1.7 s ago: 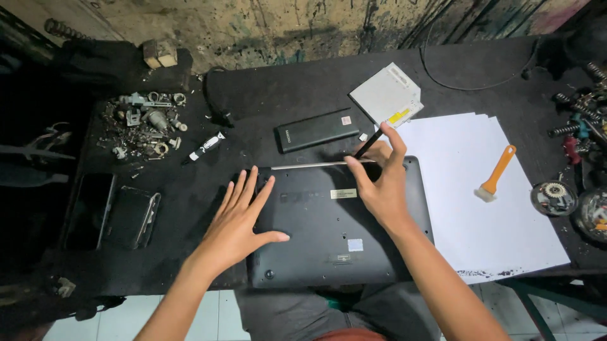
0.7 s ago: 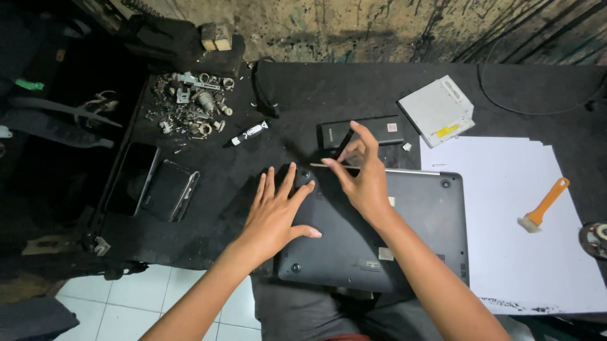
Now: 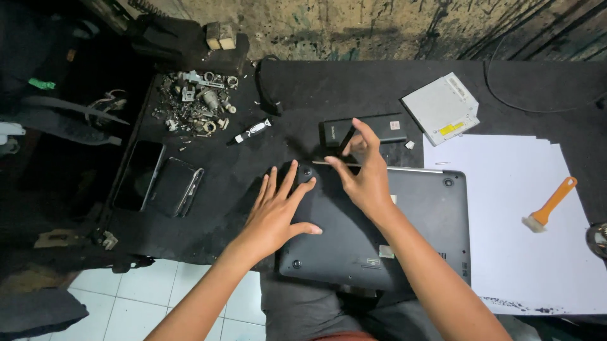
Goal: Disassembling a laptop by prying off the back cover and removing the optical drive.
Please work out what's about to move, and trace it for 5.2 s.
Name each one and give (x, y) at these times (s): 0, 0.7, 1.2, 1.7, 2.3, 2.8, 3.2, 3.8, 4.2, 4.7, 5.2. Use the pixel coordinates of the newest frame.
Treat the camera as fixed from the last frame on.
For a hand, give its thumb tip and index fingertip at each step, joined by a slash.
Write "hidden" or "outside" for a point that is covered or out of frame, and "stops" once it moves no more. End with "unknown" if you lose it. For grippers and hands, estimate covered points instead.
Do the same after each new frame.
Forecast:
black precision screwdriver: (344, 144) (319, 139) (308, 141) (311, 135) (309, 138) (307, 139) (314, 160) (298, 196) (298, 196) (295, 201) (301, 251)
left hand: (317, 233)/(313, 183) (317, 233)/(310, 185) (301, 246)/(302, 192) (290, 249)/(303, 190) (290, 250)/(302, 191) (289, 249)/(301, 191) (290, 251)/(302, 187) (293, 249)/(299, 188) (294, 248)/(301, 187) (293, 247)/(304, 188) (289, 244)/(310, 182)
right hand: (332, 158)/(357, 120) (315, 150)/(335, 114) (304, 151)/(317, 115) (304, 151)/(322, 111) (301, 153)/(319, 112) (302, 152)/(320, 109) (299, 176)/(339, 133) (295, 211)/(309, 174) (294, 212)/(307, 175) (292, 213)/(307, 179) (295, 264)/(311, 235)

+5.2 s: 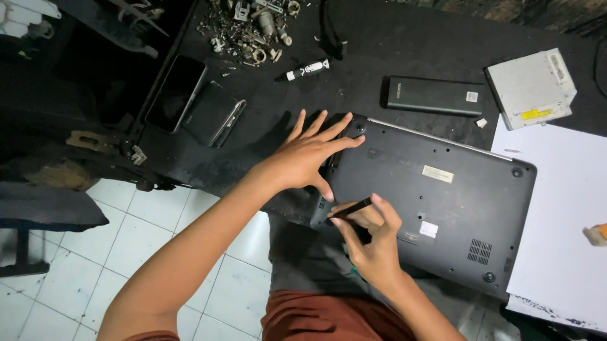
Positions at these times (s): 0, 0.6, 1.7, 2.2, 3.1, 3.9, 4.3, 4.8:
black precision screwdriver: (351, 208) (340, 222) (537, 267) (526, 263) (566, 67) (452, 219) outside outside
silver optical drive: (531, 89) (531, 89) (531, 89) (531, 89) (523, 78) (472, 226) (480, 226) (485, 228)
left hand: (325, 199)/(363, 140) (326, 198)/(365, 139) (321, 194)/(316, 181) (329, 195)/(323, 171) (416, 197)/(421, 155) (475, 244)/(476, 194) (459, 224)/(460, 219) (461, 230)/(472, 220)
right hand: (336, 221)/(372, 194) (331, 226)/(353, 216) (518, 260)/(522, 255) (504, 259)/(507, 262) (496, 108)/(558, 91) (500, 234)/(496, 224) outside outside

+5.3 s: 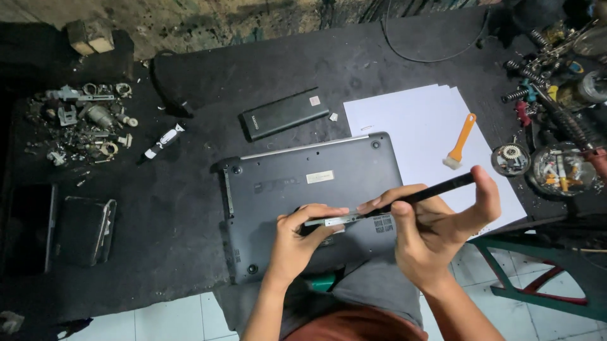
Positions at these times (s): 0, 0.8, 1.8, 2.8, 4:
black precision screwdriver: (417, 197) (411, 192) (384, 212) (382, 204) (390, 187)
right hand: (398, 200)/(465, 173) (393, 197)/(458, 170) (381, 220)/(418, 217) (365, 221)/(413, 199) (378, 199)/(427, 160)

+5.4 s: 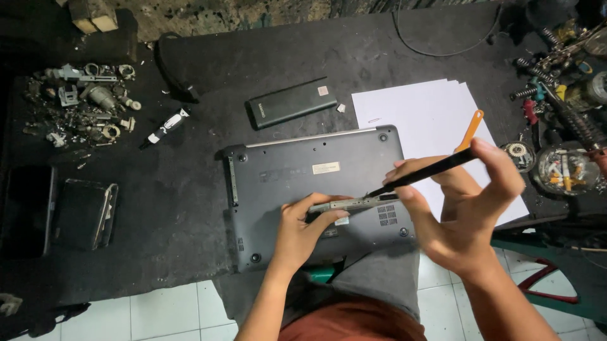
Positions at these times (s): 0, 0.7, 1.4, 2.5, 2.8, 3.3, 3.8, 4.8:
black precision screwdriver: (422, 173) (456, 114) hidden (354, 178) (416, 176) (429, 207) (486, 206) (466, 207)
silver optical drive: (353, 203) (351, 214) (277, 191) (277, 176) (287, 177) (303, 173) (307, 172) (339, 209)
small metal bracket: hidden hidden hidden (336, 177) (396, 172) (414, 152) stops
left hand: (345, 210)/(349, 204) (340, 217)/(340, 210) (253, 194)/(264, 169) (260, 190)/(264, 168) (270, 191)/(266, 168) (266, 186)/(280, 161) (270, 190)/(281, 162) (313, 241)/(351, 215)
right hand: (406, 186)/(471, 147) (452, 115)/(492, 98) (442, 163)/(409, 127) (341, 183)/(356, 179) (397, 175)/(403, 177) (447, 201)/(438, 186) (475, 199)/(457, 197) (455, 210)/(520, 186)

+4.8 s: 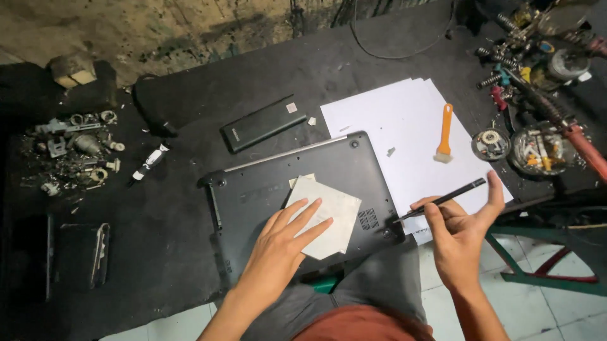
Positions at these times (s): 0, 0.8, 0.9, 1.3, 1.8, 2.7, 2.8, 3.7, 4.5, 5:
black precision screwdriver: (440, 200) (392, 184) (394, 183) (393, 182) (388, 184) (379, 183) (374, 185) (375, 187) (384, 188) (375, 190)
left hand: (300, 251)/(331, 221) (356, 226)/(351, 192) stops
right hand: (430, 204)/(489, 173) (382, 187)/(420, 173) (383, 186)/(420, 171) (382, 185)/(418, 169) (380, 189)/(413, 173) (371, 192)/(397, 164) (368, 193)/(392, 164) (371, 194)/(393, 168) (374, 197)/(405, 176) (373, 197)/(393, 180)

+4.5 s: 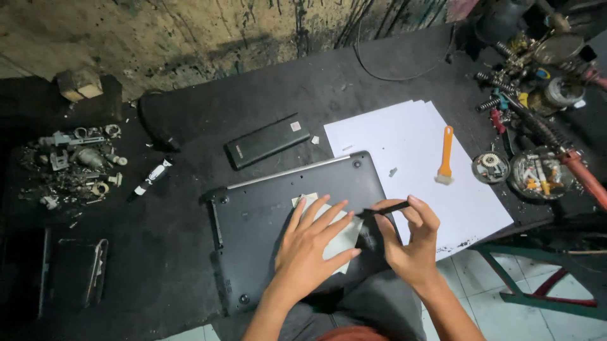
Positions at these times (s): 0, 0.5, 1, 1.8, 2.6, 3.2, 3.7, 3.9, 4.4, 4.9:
black precision screwdriver: (386, 209) (378, 212) (412, 202) (469, 210) (462, 247) (379, 216) (367, 203) (368, 202) (353, 208) (351, 212)
silver optical drive: (326, 234) (325, 231) (325, 232) (328, 232) (328, 232) (306, 239) (306, 237) (306, 235) stops
left hand: (359, 249)/(354, 213) (358, 247)/(353, 213) (359, 248)/(350, 211) (392, 199)/(393, 197) (345, 258)/(361, 219) (332, 242)/(320, 210) (332, 241)/(321, 209) stops
right hand: (376, 217)/(408, 199) (375, 217)/(396, 203) (396, 210)/(448, 186) (453, 215)/(527, 202) (452, 249)/(501, 235) (367, 222)/(416, 198) (354, 205)/(393, 183) (354, 206)/(394, 183) (345, 214)/(365, 195) (344, 214)/(363, 197)

